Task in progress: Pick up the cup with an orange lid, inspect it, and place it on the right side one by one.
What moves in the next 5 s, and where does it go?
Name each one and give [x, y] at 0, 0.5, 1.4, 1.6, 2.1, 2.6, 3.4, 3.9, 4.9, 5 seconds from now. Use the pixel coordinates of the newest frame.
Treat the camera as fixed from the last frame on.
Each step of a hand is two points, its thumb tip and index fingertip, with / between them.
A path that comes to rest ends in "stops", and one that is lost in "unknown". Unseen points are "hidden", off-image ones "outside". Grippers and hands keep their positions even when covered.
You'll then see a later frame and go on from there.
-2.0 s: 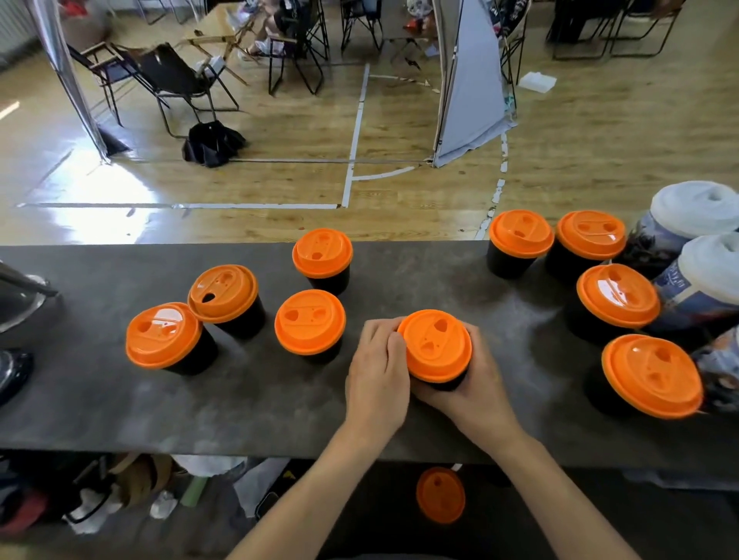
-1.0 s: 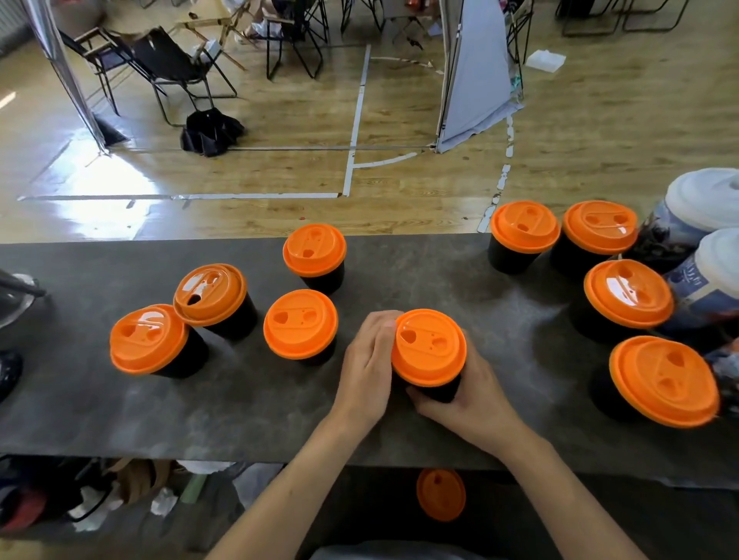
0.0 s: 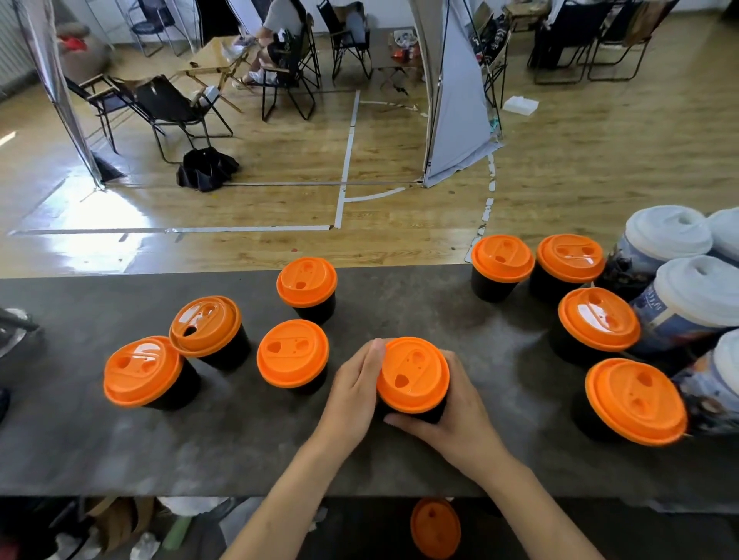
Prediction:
left hand: [380, 339]/[407, 350] [377, 339]/[404, 347] [372, 342]/[402, 358] [373, 343]/[402, 354] [377, 339]/[401, 366] [371, 335]/[390, 366] [373, 333]/[398, 356] [368, 330]/[387, 362] [368, 343]/[397, 353] [367, 348]/[396, 355]

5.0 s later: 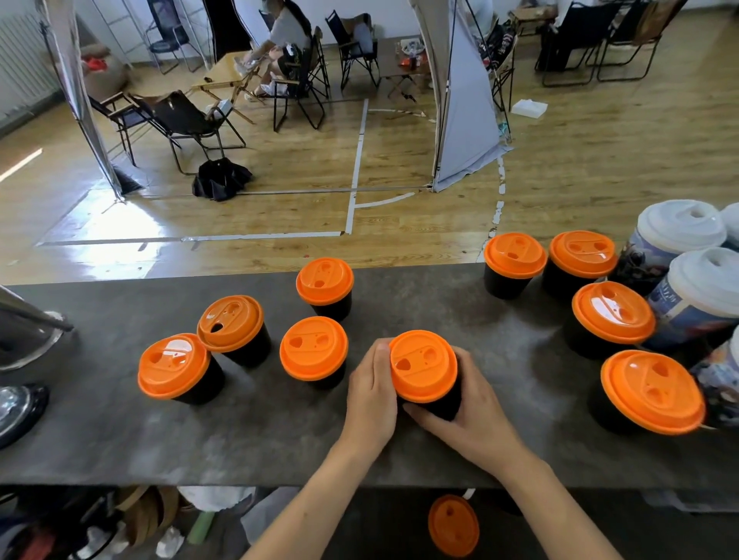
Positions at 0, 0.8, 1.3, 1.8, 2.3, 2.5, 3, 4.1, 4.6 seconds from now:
black paper cup with orange lid: [425, 373] [434, 370] [441, 361] [448, 349] stops
black paper cup with orange lid: [314, 353] [314, 353] [314, 353] [324, 374] [330, 397] [336, 397] [331, 400] [332, 397] [337, 393]
left hand: [385, 342]/[412, 349] [392, 336]/[405, 367] [397, 383]/[398, 361] [355, 394]/[332, 338] [324, 400]/[323, 352] [300, 381]/[317, 354] [300, 361]/[329, 369] [299, 363]/[334, 355] [306, 361]/[341, 362]
right hand: [404, 410]/[428, 348] [409, 406]/[431, 346] [418, 395]/[449, 334] [447, 411]/[498, 353] [301, 437]/[334, 369] [301, 434]/[336, 370] [295, 440]/[339, 371] [289, 444]/[341, 370] [291, 428]/[343, 370]

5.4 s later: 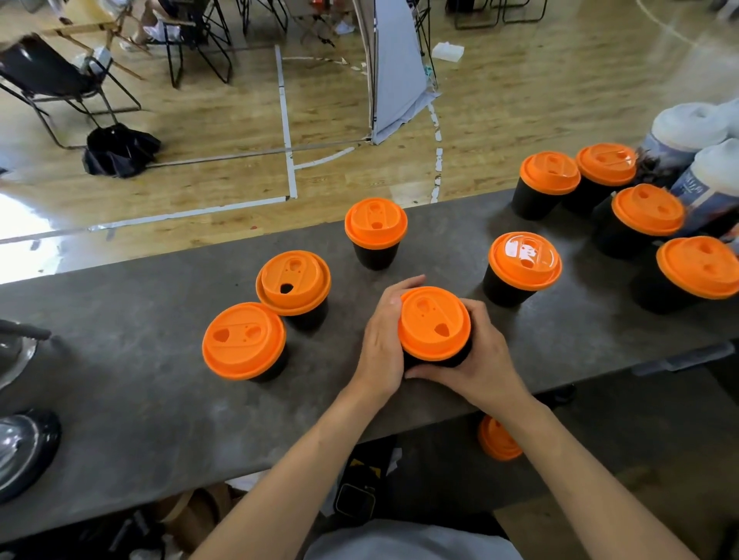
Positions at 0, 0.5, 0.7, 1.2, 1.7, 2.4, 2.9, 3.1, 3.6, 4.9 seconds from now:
left hand: [394, 293]/[420, 281] [393, 296]/[416, 291] [399, 293]/[422, 280] [403, 286]/[429, 277] [403, 280]/[429, 275] [400, 279]/[427, 274] [398, 281]/[433, 291] [385, 296]/[416, 296] [385, 295]/[415, 298] [387, 284]/[419, 281]
right hand: [408, 374]/[438, 300] [406, 372]/[433, 298] [409, 362]/[432, 295] [410, 361]/[429, 298] [411, 359]/[430, 294] [406, 357]/[432, 292] [406, 363]/[429, 294] [404, 366]/[426, 301] [406, 363]/[427, 301] [406, 359]/[424, 298]

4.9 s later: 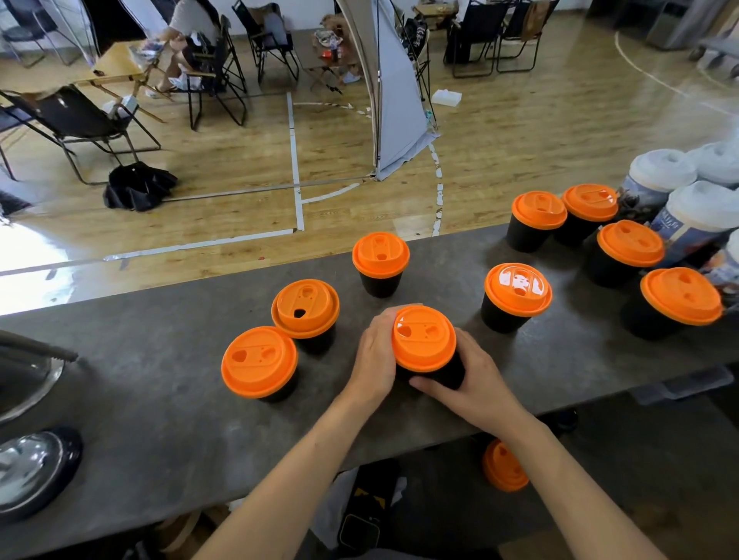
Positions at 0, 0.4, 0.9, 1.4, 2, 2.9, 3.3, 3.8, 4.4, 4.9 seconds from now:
left hand: [391, 311]/[421, 308] [394, 307]/[416, 330] [393, 303]/[417, 320] [389, 307]/[417, 312] [392, 313]/[422, 313] [398, 306]/[427, 308] [387, 317]/[412, 316] [390, 320]/[412, 309] stops
right hand: [409, 380]/[425, 323] [411, 377]/[425, 326] [414, 377]/[427, 325] [413, 380]/[424, 327] [409, 385]/[424, 328] [417, 383]/[423, 332] [412, 386]/[425, 335] [408, 392]/[418, 334] stops

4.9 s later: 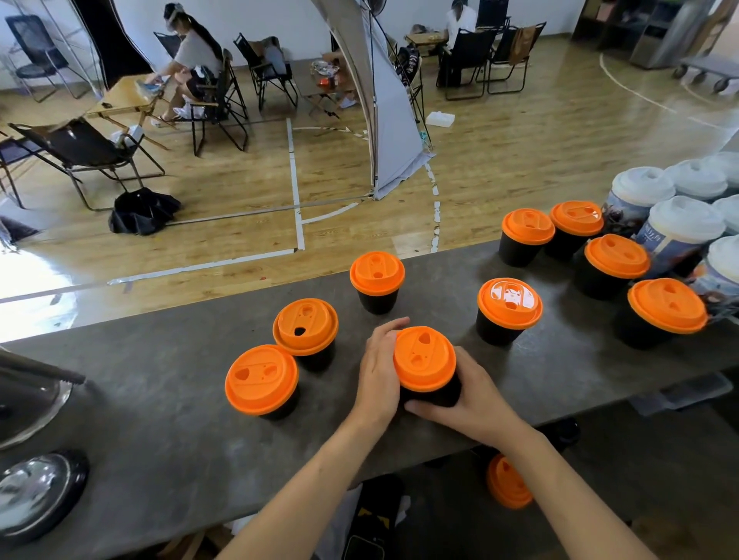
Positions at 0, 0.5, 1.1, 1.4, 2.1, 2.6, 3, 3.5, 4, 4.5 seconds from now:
left hand: [390, 331]/[410, 322] [388, 336]/[407, 324] [387, 346]/[408, 336] [393, 338]/[420, 331] [384, 342]/[406, 333] [387, 345]/[407, 333] [388, 334]/[418, 329] [387, 336]/[413, 331] [382, 340]/[408, 337] [383, 342]/[405, 335]

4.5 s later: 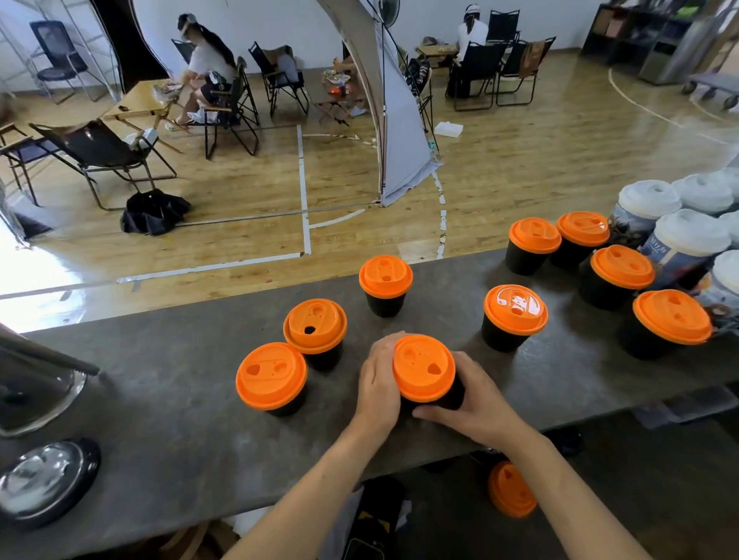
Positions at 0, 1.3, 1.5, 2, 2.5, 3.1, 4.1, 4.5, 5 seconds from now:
black paper cup with orange lid: [514, 316] [523, 308] [583, 289] [663, 237] [674, 223] [676, 172] [547, 173] [516, 195] [517, 229]
black paper cup with orange lid: [426, 373] [415, 323] [428, 286] [488, 247] [546, 226] [539, 183] [428, 191] [400, 202] [398, 226]
left hand: [390, 343]/[412, 337] [439, 315]/[404, 306] [431, 267]/[435, 266] [546, 251]/[483, 234] [629, 220]/[537, 220] [594, 163]/[514, 179] [460, 187]/[421, 188] [391, 197]/[397, 194] [401, 209]/[396, 222]
right hand: [414, 411]/[423, 351] [500, 317]/[532, 296] [621, 297]/[525, 278] [706, 228]/[573, 227] outside/[604, 211] [737, 140]/[601, 175] [566, 157]/[495, 183] [545, 177]/[474, 198] [565, 193]/[469, 220]

